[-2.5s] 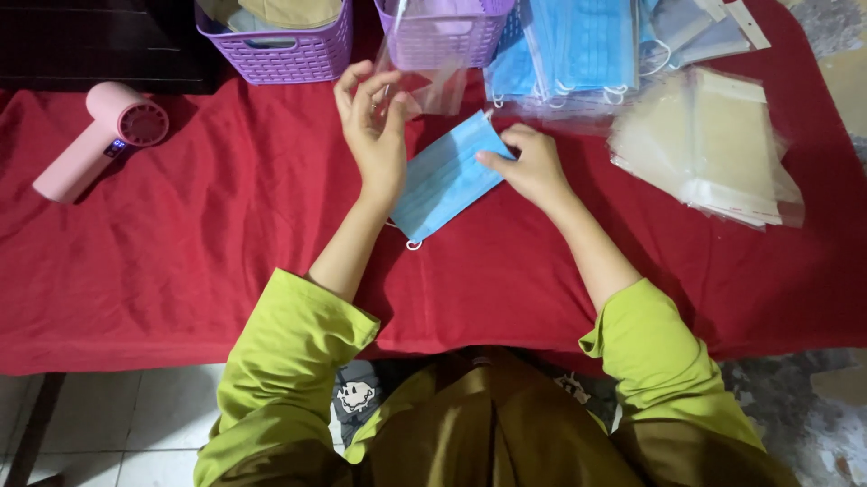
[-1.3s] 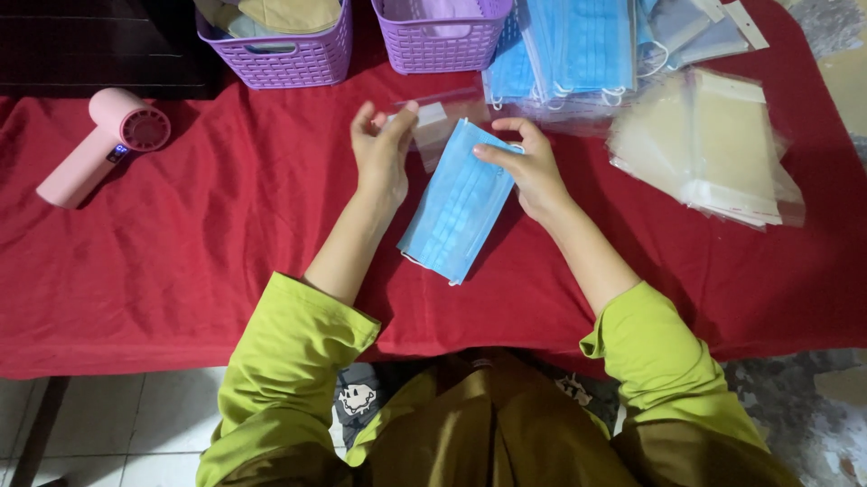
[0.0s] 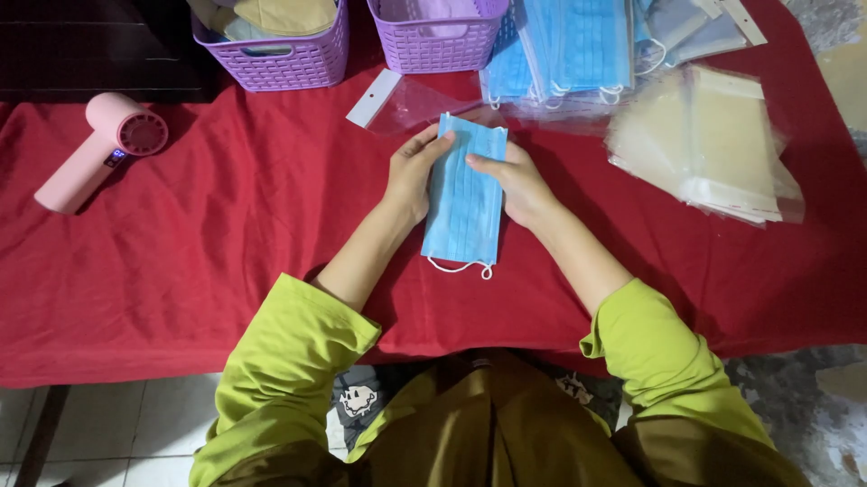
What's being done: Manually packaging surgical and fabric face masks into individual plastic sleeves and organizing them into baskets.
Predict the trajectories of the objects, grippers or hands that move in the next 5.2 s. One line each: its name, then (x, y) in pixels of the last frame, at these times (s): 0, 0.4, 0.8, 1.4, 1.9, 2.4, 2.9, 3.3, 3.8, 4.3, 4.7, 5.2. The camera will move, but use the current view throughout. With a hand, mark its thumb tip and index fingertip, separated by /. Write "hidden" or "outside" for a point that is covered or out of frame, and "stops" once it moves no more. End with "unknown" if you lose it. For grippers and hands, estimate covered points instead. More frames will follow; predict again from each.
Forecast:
blue surgical mask: (466, 189) (479, 178) (485, 176) (489, 182) (484, 190) (482, 188) (475, 162) (447, 120) (443, 106) (394, 87) (417, 94) (429, 92)
clear plastic sleeve with white header: (413, 108) (402, 115) (402, 114) (405, 113) (416, 117) (427, 123) (437, 105) (427, 98) (426, 94) (378, 81) (400, 85) (414, 81)
left hand: (456, 130)/(445, 128) (432, 115)/(427, 105) (429, 114)/(417, 104) (440, 116)/(441, 112) (457, 125)/(454, 105) (456, 138)/(457, 109) (471, 144)/(465, 137) (435, 111)/(415, 103) (454, 127)/(438, 118) (415, 97)/(395, 95) (433, 114)/(414, 111) (440, 129)/(424, 130)
right hand: (459, 156)/(467, 141) (475, 138)/(482, 129) (480, 133)/(488, 119) (481, 140)/(485, 126) (476, 132)/(468, 136) (482, 128)/(472, 142) (481, 136)/(478, 141) (481, 148)/(493, 146) (488, 135)/(499, 124) (487, 137)/(493, 128) (480, 144)/(480, 132) (483, 138)/(496, 120)

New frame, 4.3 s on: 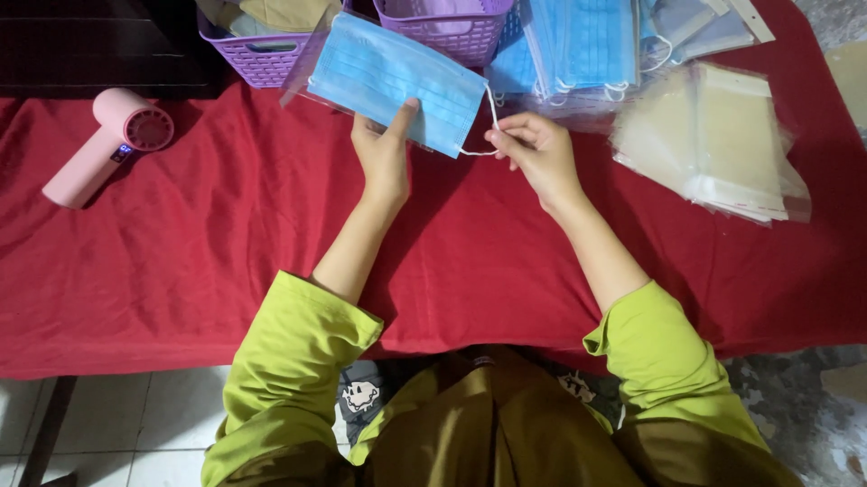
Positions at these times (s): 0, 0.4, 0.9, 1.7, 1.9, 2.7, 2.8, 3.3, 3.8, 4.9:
blue surgical mask: (398, 84) (422, 91) (432, 90) (450, 85) (441, 97) (430, 89) (433, 87) (443, 93) (432, 88) (467, 67)
clear plastic sleeve with white header: (382, 78) (405, 82) (416, 80) (427, 76) (426, 84) (416, 81) (417, 79) (429, 81) (418, 77) (453, 44)
left hand: (419, 94)/(399, 92) (437, 112)/(418, 109) (444, 127)/(428, 127) (487, 154)/(474, 137) (457, 118)/(463, 117) (454, 124)/(459, 125) (456, 123)/(462, 123) (462, 136)/(467, 135) (460, 134)/(452, 110) (473, 159)/(469, 117)
right hand: (491, 135)/(497, 126) (484, 141)/(484, 130) (487, 136)/(500, 117) (492, 133)/(515, 113) (491, 132)/(497, 108) (495, 130)/(497, 122) (499, 128)/(494, 123) (495, 127)/(490, 123) (497, 128)/(485, 128) (491, 137)/(479, 142)

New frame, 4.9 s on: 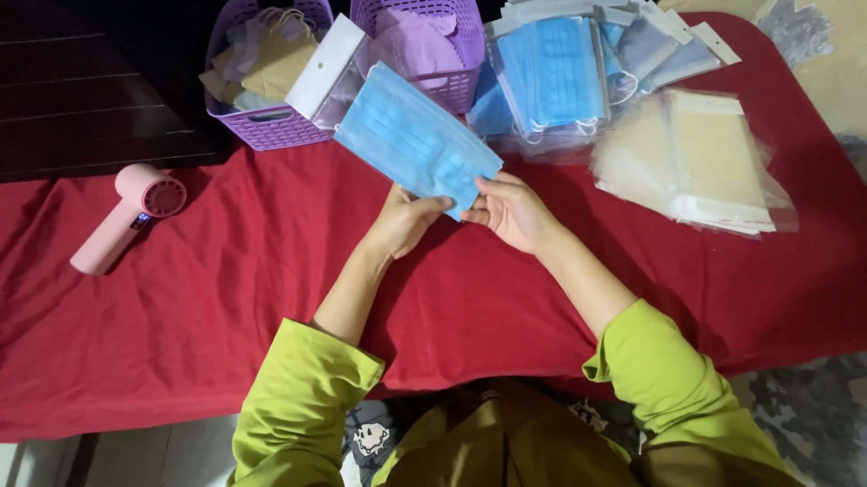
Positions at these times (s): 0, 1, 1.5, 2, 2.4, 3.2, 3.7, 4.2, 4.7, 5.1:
blue surgical mask: (417, 139) (417, 149) (414, 165) (478, 153) (551, 86) (539, 89) stops
clear plastic sleeve with white header: (400, 126) (406, 140) (404, 163) (479, 150) (551, 86) (539, 89) stops
purple basket of lilac masks: (425, 47) (425, 47) (425, 47) (425, 47) (425, 47) outside outside hidden outside outside
purple basket of assorted fabric masks: (266, 74) (266, 74) (266, 74) (266, 74) (266, 74) (266, 74) (344, 73) (385, 103) (391, 61) (391, 63)
left hand: (460, 197)/(453, 160) (461, 196)/(445, 161) (455, 188)/(439, 167) (473, 208)/(445, 144) (455, 203)/(452, 167) (302, 126)/(251, 107) (315, 124)/(314, 116) (394, 98)/(340, 71) (286, 109)/(265, 84) (263, 107)/(233, 80)
right hand: (475, 176)/(464, 182) (468, 179)/(475, 207) (474, 173)/(476, 163) (499, 157)/(519, 110) (566, 97)/(588, 67) (434, 109)/(433, 96) (478, 27)/outside (407, 61)/(409, 44) (410, 122)/(410, 92) (410, 126)/(415, 116)

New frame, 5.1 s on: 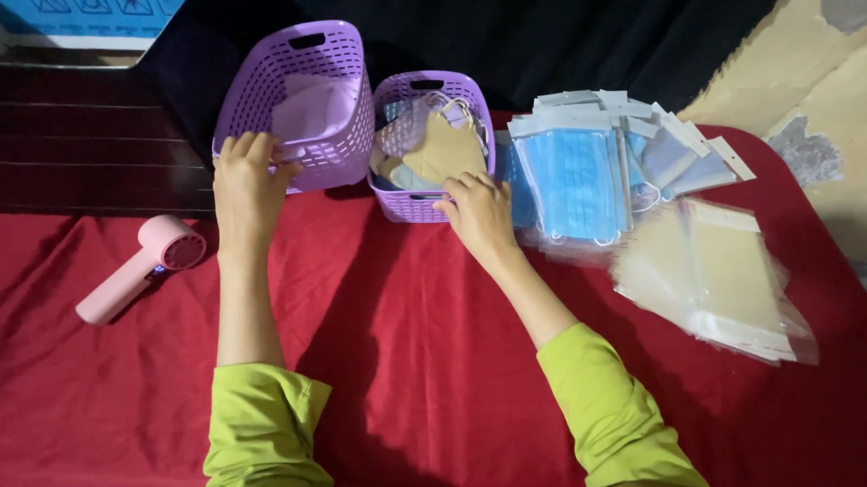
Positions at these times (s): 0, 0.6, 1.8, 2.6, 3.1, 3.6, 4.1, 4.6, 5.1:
blue surgical mask: (574, 184) (574, 184) (574, 184) (574, 184) (574, 184) (574, 184) (529, 225) (577, 184) (573, 186)
clear plastic sleeve with white header: (574, 184) (574, 184) (574, 184) (574, 184) (574, 184) (574, 184) (529, 225) (577, 184) (573, 186)
purple basket of lilac masks: (298, 111) (315, 132) stops
left hand: (302, 176)/(278, 150) (307, 193)/(302, 175) (442, 241)/(428, 182) (493, 286)/(475, 248) (497, 285)/(473, 247) (497, 285)/(472, 247) (500, 289)/(478, 250) (524, 295)/(509, 251) outside
right hand: (440, 205)/(447, 197) (446, 205)/(451, 197) outside (544, 355)/(540, 353) (501, 335)/(495, 324) (522, 252)/(533, 252) (537, 257)/(558, 250) (578, 137)/(615, 117) (608, 138)/(627, 135)

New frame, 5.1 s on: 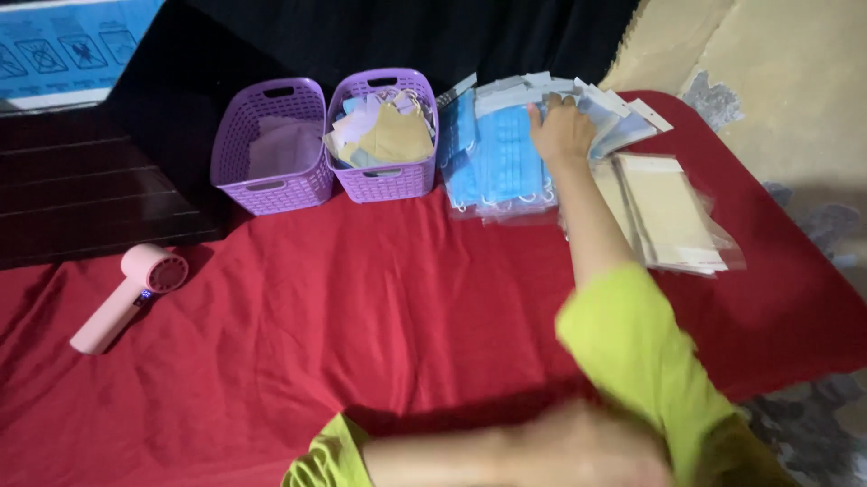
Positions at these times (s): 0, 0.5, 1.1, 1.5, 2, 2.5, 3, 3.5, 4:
blue surgical mask: (512, 154) (510, 146) (500, 105) (485, 122) stops
clear plastic sleeve with white header: (512, 154) (510, 146) (500, 105) (485, 122) stops
pile of packaged masks: (545, 139) (544, 139) (534, 123) (535, 120) (526, 130) stops
stack of clear plastic sleeves: (612, 206) (612, 206) (612, 206) (612, 206) (612, 206) (612, 206) (604, 208) (619, 210) (633, 177)
stack of white-header plastic sleeves: (668, 212) (668, 212) (668, 212) (668, 212) (665, 213) (667, 215) (666, 216) (668, 215) (707, 228)
left hand: (637, 410)/(628, 405) (553, 339)/(556, 336) (530, 322)/(539, 315) (501, 300)/(501, 298) (485, 286)/(489, 280) (487, 284)/(492, 277) (599, 204)/(553, 184) (612, 213)/(572, 165) (624, 183)/(602, 102)
right hand: (530, 105)/(547, 101) (475, 222)/(456, 163) (464, 176)/(458, 148) (455, 194)/(458, 169) (618, 220)/(674, 188) (626, 209)/(677, 188) (627, 207)/(669, 193) (627, 210)/(666, 195) (664, 219)/(709, 212)

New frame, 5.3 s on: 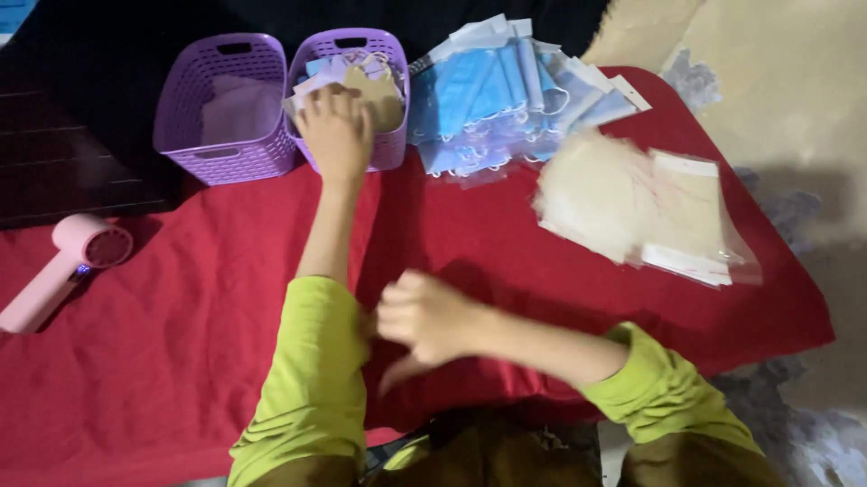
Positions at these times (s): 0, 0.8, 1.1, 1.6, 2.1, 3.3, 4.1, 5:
beige fabric mask: (375, 99) (347, 103) (360, 155) (401, 222) (404, 223) (393, 234) stops
small clear plastic sleeve: hidden hidden hidden hidden hidden (409, 238) (413, 205) (430, 148)
left hand: (362, 99)/(355, 93) (315, 103)/(313, 94) (324, 159)/(319, 150) (379, 216)/(370, 204) (385, 215)/(381, 204) (409, 202)/(416, 202) (375, 201)/(382, 168) (363, 191)/(345, 170)
right hand: (383, 384)/(379, 332) (376, 338)/(369, 333) (442, 190)/(437, 193) (585, 177)/(599, 164) (597, 184)/(606, 173) (408, 229)/(405, 205) (457, 185)/(465, 192) (443, 196)/(447, 198)

